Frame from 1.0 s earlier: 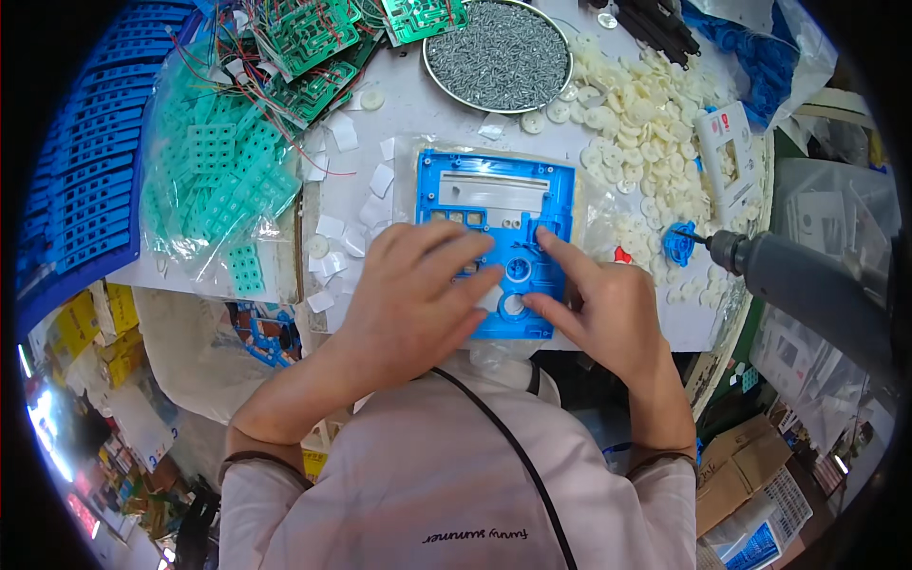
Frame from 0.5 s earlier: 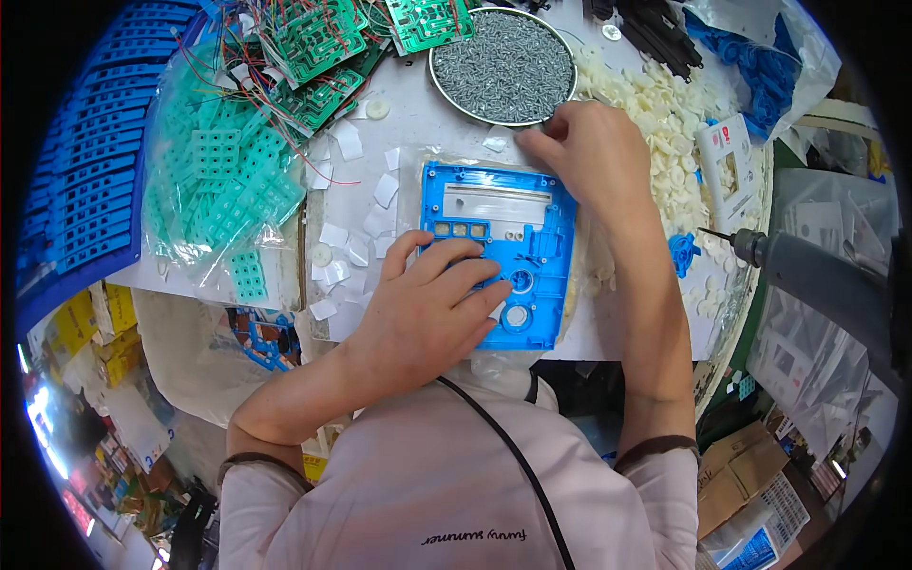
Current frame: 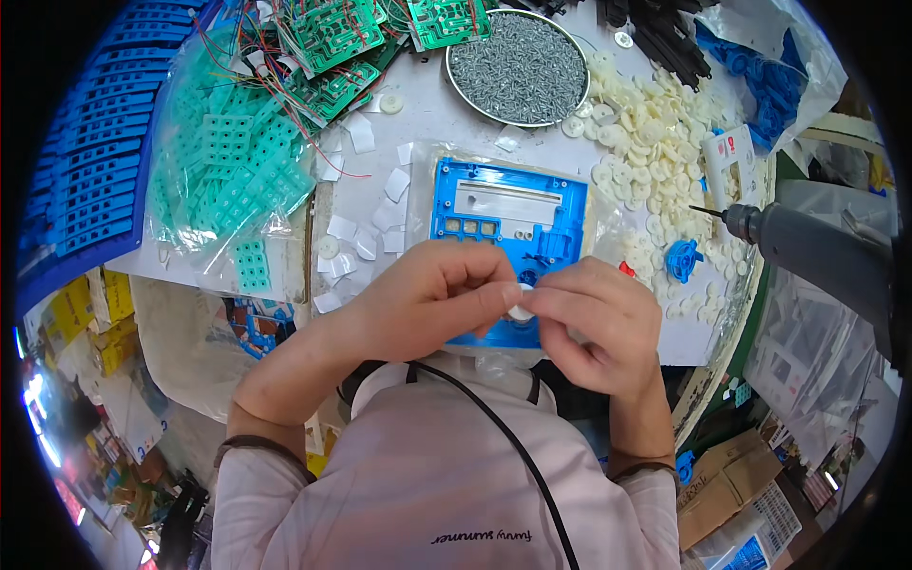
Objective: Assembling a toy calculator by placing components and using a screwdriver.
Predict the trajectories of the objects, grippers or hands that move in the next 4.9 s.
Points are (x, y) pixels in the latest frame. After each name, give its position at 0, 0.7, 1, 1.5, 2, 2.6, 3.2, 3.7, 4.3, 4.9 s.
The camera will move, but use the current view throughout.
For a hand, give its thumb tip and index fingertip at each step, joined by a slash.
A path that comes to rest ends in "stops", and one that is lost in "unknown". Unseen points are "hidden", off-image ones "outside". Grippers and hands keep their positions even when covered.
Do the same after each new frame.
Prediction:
white plastic disc: (522, 304) (530, 281) stops
gray electric screwdriver: (818, 256) (818, 256) (818, 256) (818, 256) (817, 222) (706, 381) (668, 369) (631, 397) (835, 292) (829, 251)
left hand: (509, 296)/(506, 307) (493, 317)/(517, 292) (491, 319)/(520, 289) (487, 323)/(517, 289) (512, 68)/(502, 63) (496, 344)/(520, 304) (509, 337)/(511, 309) (518, 327)/(514, 307) (323, 201)/(315, 189) (269, 148)/(258, 144)
right hand: (535, 316)/(528, 297) (538, 284)/(554, 291) (539, 277)/(560, 281) (593, 298)/(605, 298) (831, 248)/(822, 125) (609, 390)/(658, 305) (569, 363)/(606, 306) (528, 365)/(557, 328) (820, 273)/(864, 247) (737, 342)/(770, 324)

